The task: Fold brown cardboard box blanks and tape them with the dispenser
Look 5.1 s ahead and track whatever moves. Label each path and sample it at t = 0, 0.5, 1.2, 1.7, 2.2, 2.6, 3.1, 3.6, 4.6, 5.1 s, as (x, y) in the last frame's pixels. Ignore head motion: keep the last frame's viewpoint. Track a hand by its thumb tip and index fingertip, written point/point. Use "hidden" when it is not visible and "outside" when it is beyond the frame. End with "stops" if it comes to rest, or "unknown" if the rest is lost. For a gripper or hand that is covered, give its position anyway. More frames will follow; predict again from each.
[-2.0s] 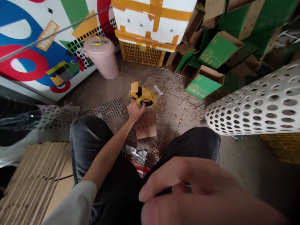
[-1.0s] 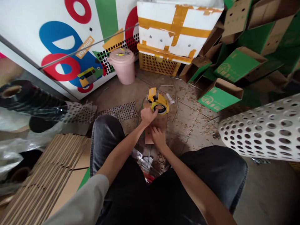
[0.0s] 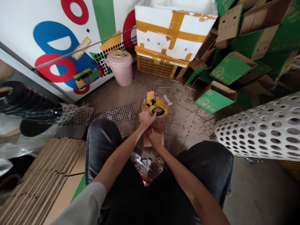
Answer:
right hand: (150, 133)/(149, 130) (151, 133)/(149, 131) (154, 132)/(151, 131) (166, 127)/(169, 127) (176, 124)/(178, 126) (174, 126)/(179, 131) (174, 128)/(174, 134) (181, 125)/(175, 127) (180, 130)/(176, 134) (187, 127)/(181, 131)

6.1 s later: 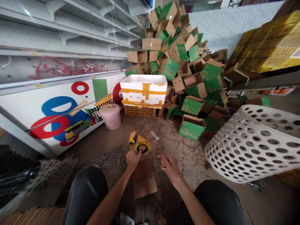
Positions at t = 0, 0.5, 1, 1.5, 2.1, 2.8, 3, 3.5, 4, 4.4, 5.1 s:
right hand: (161, 155)/(159, 158) (161, 155)/(159, 161) (162, 155)/(161, 159) (157, 159)/(158, 163) (160, 155)/(159, 164) (160, 158)/(159, 160) (160, 156)/(159, 160) (157, 162)/(157, 159) (157, 159)/(158, 166) (156, 164)/(158, 166) (158, 157)/(157, 161)

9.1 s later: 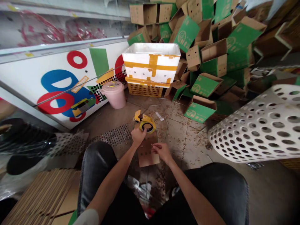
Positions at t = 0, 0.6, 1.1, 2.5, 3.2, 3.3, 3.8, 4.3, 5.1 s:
right hand: (153, 145)/(151, 146) (160, 142)/(159, 142) (164, 140)/(163, 141) (163, 143)/(165, 145) (162, 139)/(164, 145) (163, 138)/(164, 145) (166, 138)/(165, 145) (164, 139)/(163, 143) (163, 138)/(163, 141)

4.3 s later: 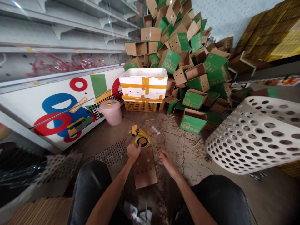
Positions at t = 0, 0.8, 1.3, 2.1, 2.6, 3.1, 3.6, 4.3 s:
yellow tape dispenser: (141, 137) (141, 137) (141, 137) (141, 137) (143, 142) (146, 153) (167, 148) (175, 148)
brown and green cardboard box: (144, 169) (144, 169) (144, 169) (144, 169) (144, 169) (134, 168) (141, 165) (144, 165)
left hand: (140, 143)/(136, 146) (140, 143)/(136, 145) (139, 143)/(136, 146) (140, 143)/(136, 146) (142, 147)/(138, 150) (145, 162)/(143, 154) (144, 162)/(144, 152) (144, 162)/(145, 151)
right hand: (157, 152)/(157, 156) (157, 152)/(156, 154) (159, 148)/(158, 155) (159, 148)/(155, 159) (151, 152)/(155, 137) unknown

